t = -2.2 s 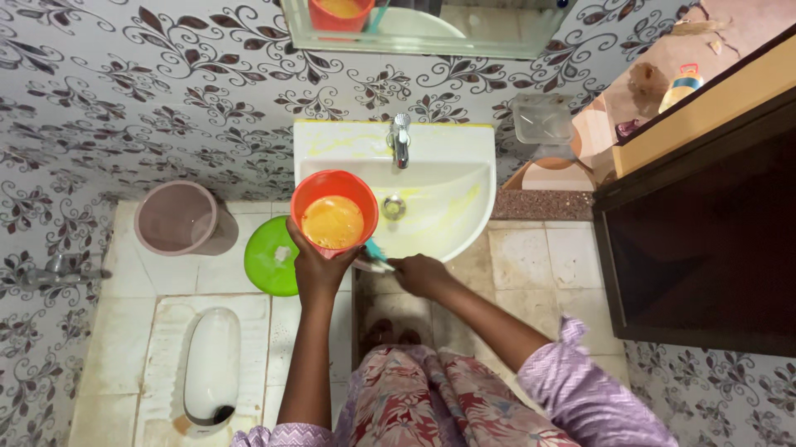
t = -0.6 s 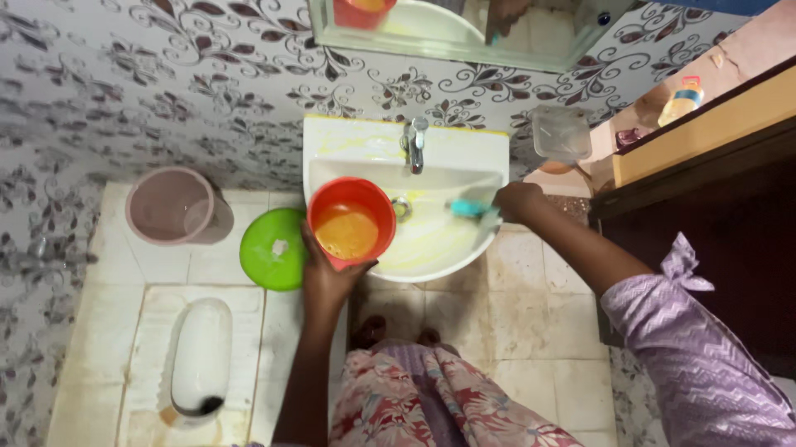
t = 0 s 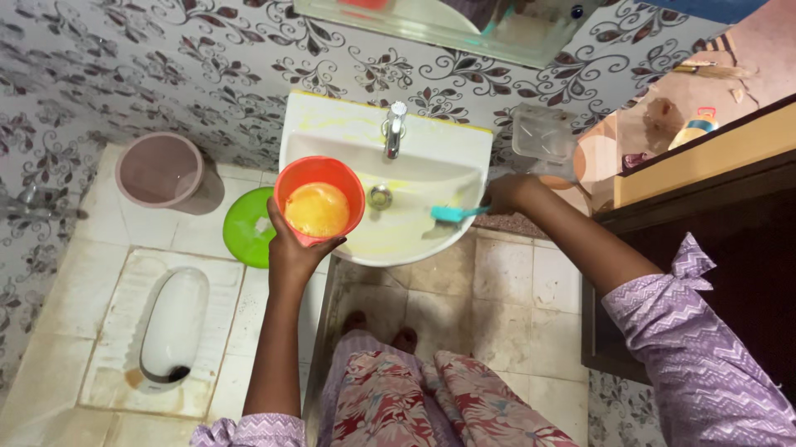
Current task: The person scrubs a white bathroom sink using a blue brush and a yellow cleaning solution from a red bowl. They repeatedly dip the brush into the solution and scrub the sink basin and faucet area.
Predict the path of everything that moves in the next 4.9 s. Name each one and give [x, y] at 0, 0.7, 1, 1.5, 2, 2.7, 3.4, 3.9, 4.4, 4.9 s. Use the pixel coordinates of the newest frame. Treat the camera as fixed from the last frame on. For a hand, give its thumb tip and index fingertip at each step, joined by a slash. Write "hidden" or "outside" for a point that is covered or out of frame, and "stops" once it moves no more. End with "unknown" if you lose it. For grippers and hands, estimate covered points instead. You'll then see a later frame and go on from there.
red plastic mug: [320, 200] [319, 202] [312, 200] [315, 203] [313, 208] [313, 210] [321, 206] [341, 210] [384, 225] [434, 230]
blue scrub brush: [463, 214] [471, 189] [459, 215] [476, 182] [453, 229] [455, 210] [412, 231] [366, 213] [393, 248] [424, 251]
left hand: [342, 238]/[269, 196] [341, 241]/[269, 199] [334, 241]/[261, 197] [337, 246]/[265, 201] [333, 248]/[262, 198] [333, 253]/[260, 213] [342, 247]/[270, 208] [364, 252]/[285, 215] [393, 269]/[339, 229] [427, 276]/[393, 236]
right hand: [496, 204]/[495, 201] [500, 203]/[498, 202] [492, 218]/[489, 214] [493, 208]/[494, 206] [474, 234]/[474, 234] [474, 216]/[477, 216] [436, 239]/[434, 233] [389, 240]/[386, 221] [433, 255]/[434, 244] [440, 264]/[426, 264]

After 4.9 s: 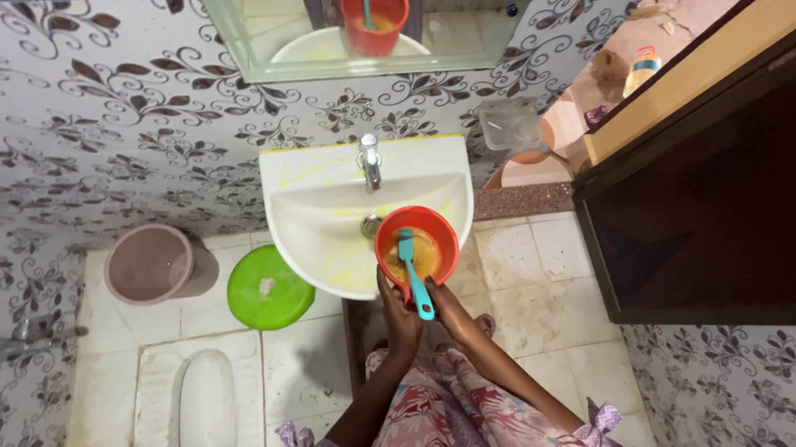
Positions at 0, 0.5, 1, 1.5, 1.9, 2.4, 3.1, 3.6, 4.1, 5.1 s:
red plastic mug: [417, 248] [464, 233] [470, 229] [467, 223] [465, 226] [470, 226] [466, 224] [470, 224] [472, 218] [467, 214]
blue scrub brush: [413, 272] [463, 258] [471, 251] [452, 227] [444, 231] [434, 224] [313, 240] [352, 265] [362, 266] [321, 256]
left hand: [422, 296]/[378, 266] [469, 289]/[426, 252] [487, 293]/[469, 253] [434, 237]/[438, 230] [412, 272]/[427, 251] [383, 277]/[402, 249] [298, 244]/[299, 239] [334, 262]/[331, 253] [341, 253]/[338, 252] [314, 251]/[313, 245]
right hand: [431, 280]/[419, 283] [474, 266]/[465, 261] [478, 256]/[469, 265] [482, 254]/[470, 244] [484, 253]/[470, 246] [486, 254]/[469, 248] [486, 249]/[465, 252] [471, 257]/[472, 254] [471, 260]/[483, 239] [472, 256]/[490, 227]

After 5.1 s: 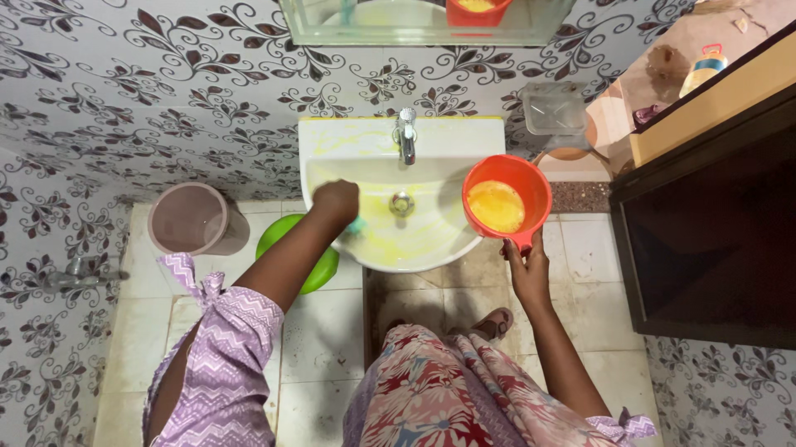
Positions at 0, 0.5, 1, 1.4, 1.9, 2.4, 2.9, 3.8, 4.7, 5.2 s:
blue scrub brush: [354, 225] [344, 203] [335, 184] [343, 188] [351, 193] [336, 188] [340, 189] [347, 197] [431, 242] [378, 226]
left hand: [348, 219]/[348, 214] [345, 202]/[348, 203] [347, 224]/[351, 221] [365, 230]/[364, 225] [354, 232]/[357, 224] [357, 230]/[359, 227] [357, 231]/[359, 229] [359, 232]/[364, 233] [409, 258]/[404, 259] [363, 250]/[364, 248]

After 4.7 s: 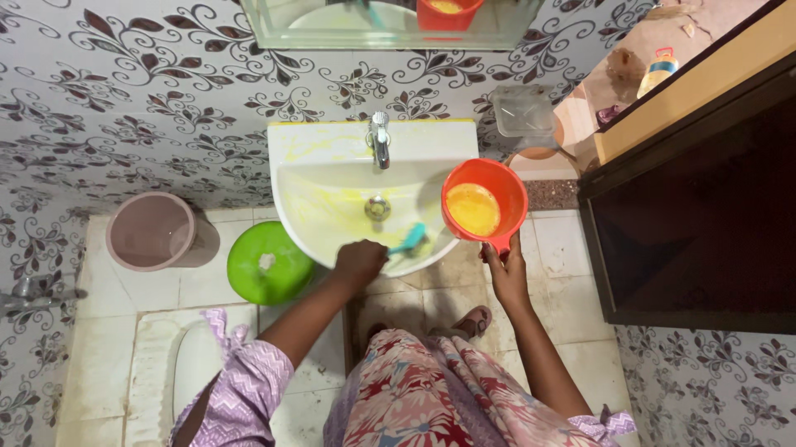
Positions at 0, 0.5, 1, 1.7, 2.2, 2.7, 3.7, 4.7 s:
blue scrub brush: [404, 245] [350, 230] [307, 197] [327, 214] [307, 194] [312, 195] [399, 226] [333, 215]
left hand: [382, 262]/[378, 262] [335, 256]/[336, 254] [301, 220]/[303, 223] [320, 230]/[320, 233] [311, 223]/[315, 225] [326, 229]/[329, 229] [386, 242]/[387, 245] [331, 231]/[333, 234]

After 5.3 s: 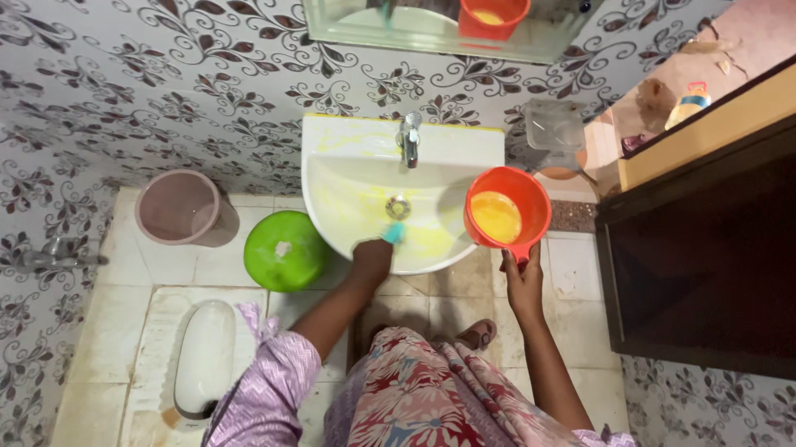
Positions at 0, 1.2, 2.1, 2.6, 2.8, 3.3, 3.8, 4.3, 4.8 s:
blue scrub brush: [391, 237] [351, 195] [431, 239] [394, 206] [442, 204] [370, 196] [396, 202] [450, 215] [346, 208]
left hand: [382, 256]/[384, 258] [352, 219]/[356, 218] [411, 260]/[412, 261] [384, 226]/[383, 229] [425, 225]/[426, 228] [372, 216]/[374, 218] [388, 219]/[388, 222] [439, 234]/[434, 228] [342, 238]/[344, 241]

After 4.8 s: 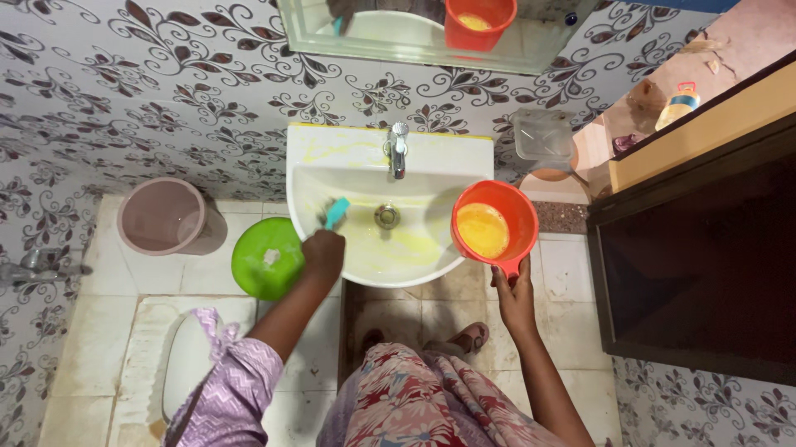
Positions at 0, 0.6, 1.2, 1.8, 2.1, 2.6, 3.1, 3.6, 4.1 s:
blue scrub brush: [333, 217] [324, 226] [330, 225] [350, 233] [405, 256] [378, 245] [417, 253] [445, 227] [408, 257]
left hand: [330, 247]/[332, 250] [305, 231]/[304, 233] [315, 246]/[314, 244] [336, 249]/[336, 251] [382, 271]/[382, 261] [364, 252]/[364, 253] [396, 271]/[393, 268] [434, 253]/[431, 242] [383, 269]/[386, 254]

